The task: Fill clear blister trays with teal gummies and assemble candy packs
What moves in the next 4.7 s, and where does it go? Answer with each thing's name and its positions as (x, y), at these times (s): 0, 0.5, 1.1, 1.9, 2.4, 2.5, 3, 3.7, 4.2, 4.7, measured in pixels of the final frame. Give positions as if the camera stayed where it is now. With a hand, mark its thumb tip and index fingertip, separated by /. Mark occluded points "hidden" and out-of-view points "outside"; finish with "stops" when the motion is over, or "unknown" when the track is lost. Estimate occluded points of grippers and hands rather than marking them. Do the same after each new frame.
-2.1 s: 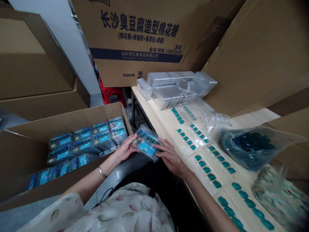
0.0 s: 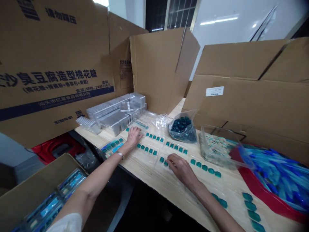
clear compartment blister tray: hidden (152, 132) (166, 148) (212, 182) (213, 185) stops
left hand: (143, 135)/(142, 133) (147, 139)/(149, 137) (152, 142)/(154, 138) (205, 161)/(204, 163) (199, 163)/(203, 164) stops
right hand: (168, 160)/(167, 163) (171, 146)/(172, 138) (177, 154)/(176, 146) (218, 148)/(215, 146) (211, 146)/(208, 146) (211, 146)/(209, 147) (213, 142)/(211, 141) (211, 146)/(206, 146) (212, 143)/(210, 143) (215, 146)/(211, 144)

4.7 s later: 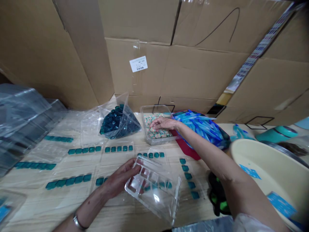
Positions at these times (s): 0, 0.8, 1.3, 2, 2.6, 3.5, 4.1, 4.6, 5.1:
clear compartment blister tray: (154, 188) (154, 187) (154, 189) (154, 189) (151, 178) (143, 173) (142, 180) (148, 170) (150, 166)
handful of small pastel candies: hidden hidden hidden (154, 127) (155, 126) (134, 168) (133, 175) (135, 174) (135, 172)
left hand: (139, 167)/(144, 165) (139, 167)/(144, 166) (139, 168)/(144, 166) (140, 169)/(145, 166) (137, 163)/(142, 161) (129, 158)/(135, 155) (130, 162)/(136, 160) (131, 160)/(137, 157) (132, 159)/(138, 155)
right hand: (153, 130)/(150, 128) (153, 129)/(150, 130) (153, 131)/(151, 132) (153, 132)/(152, 130) (154, 132)/(152, 128) (138, 169)/(136, 167) (137, 173)/(133, 175) (153, 136)/(151, 137) (156, 126)/(155, 127)

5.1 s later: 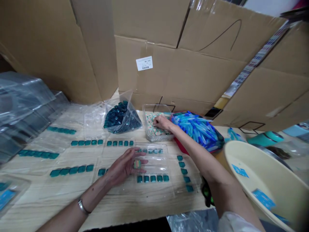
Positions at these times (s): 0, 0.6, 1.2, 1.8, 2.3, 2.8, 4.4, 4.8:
clear compartment blister tray: (150, 160) (146, 168) (145, 168) (150, 167) (151, 169) (152, 169) (160, 179) (168, 198)
handful of small pastel candies: (137, 164) (135, 165) (133, 166) (137, 168) (137, 168) (139, 168) (145, 179) (153, 207)
blue pen-shaped candy tube: hidden hidden hidden hidden hidden hidden (164, 161) (168, 180)
light blue sachet: hidden hidden hidden hidden hidden hidden (252, 176) (193, 208)
left hand: (134, 152)/(139, 150) (132, 152)/(138, 151) (132, 153)/(139, 152) (135, 155)/(140, 152) (137, 157)/(142, 153) (137, 157)/(143, 153) (145, 167)/(151, 164) (150, 192)/(155, 185)
right hand: (156, 125)/(155, 125) (139, 174)/(134, 172) (141, 175)/(135, 174) (163, 127)/(159, 125) (196, 138)/(194, 138) unknown

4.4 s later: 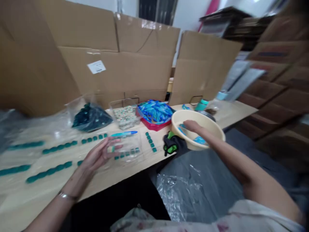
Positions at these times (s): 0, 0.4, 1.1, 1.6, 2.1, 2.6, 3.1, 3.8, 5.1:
clear compartment blister tray: (124, 146) (130, 150) (53, 221) (43, 231) outside (45, 225) (41, 206) (54, 191) outside
clear blister tray with teal gummies: (14, 170) (14, 170) (14, 170) (14, 170) (10, 175) (9, 169) outside (35, 195) outside
handful of small pastel candies: (111, 150) (119, 160) outside outside outside outside outside outside hidden
blue pen-shaped candy tube: (124, 134) (125, 143) outside outside outside outside outside outside outside
light blue sachet: (183, 127) (140, 147) (48, 223) outside outside (35, 229) (31, 207) (45, 193) outside
left hand: (109, 142)/(115, 139) (112, 152)/(118, 149) outside outside outside outside outside outside unknown
right hand: (179, 121)/(179, 121) (149, 149)/(142, 146) (13, 175)/(4, 171) (3, 192)/(6, 187) (3, 198)/(5, 196) outside outside outside outside

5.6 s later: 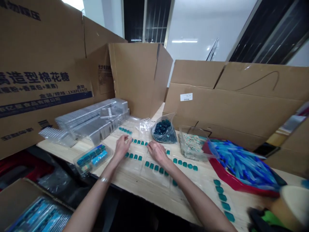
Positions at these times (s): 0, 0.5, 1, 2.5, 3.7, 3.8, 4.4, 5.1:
clear compartment blister tray: (140, 127) (140, 128) (170, 149) (194, 169) (193, 168) stops
left hand: (130, 139)/(127, 137) (136, 131)/(132, 129) (158, 147)/(156, 143) (179, 158)/(180, 159) stops
right hand: (148, 145)/(148, 148) (171, 159)/(168, 157) (182, 156)/(178, 146) (193, 142)/(193, 140) (191, 145)/(192, 142) (191, 142)/(193, 141) (188, 143)/(188, 142) (191, 145)/(188, 144)

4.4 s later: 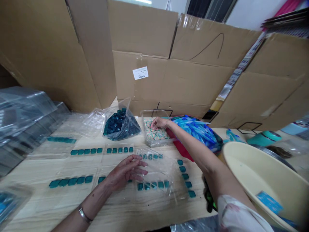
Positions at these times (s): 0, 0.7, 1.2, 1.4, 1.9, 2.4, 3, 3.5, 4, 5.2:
clear compartment blister tray: (153, 173) (152, 173) (151, 172) (151, 171) (148, 170) (150, 181) (154, 187) (149, 181) stops
handful of small pastel candies: hidden hidden (155, 126) (155, 127) (152, 144) (143, 172) (142, 173) (138, 171) (136, 173) (135, 173)
left hand: (138, 161)/(141, 159) (138, 161)/(141, 160) (138, 161)/(141, 159) (137, 160)/(140, 159) (134, 156)/(138, 154) (139, 167)/(142, 164) (139, 171)/(144, 169) (136, 165)/(140, 162) (133, 165)/(137, 160) (135, 168)/(138, 165)
right hand: (151, 131)/(151, 129) (154, 132)/(152, 131) (154, 131)/(154, 127) (157, 130)/(156, 126) (154, 148)/(153, 142) (145, 175)/(141, 171) (147, 172)/(143, 176) (141, 168)/(139, 168) (140, 170)/(138, 172) (139, 175)/(138, 178)

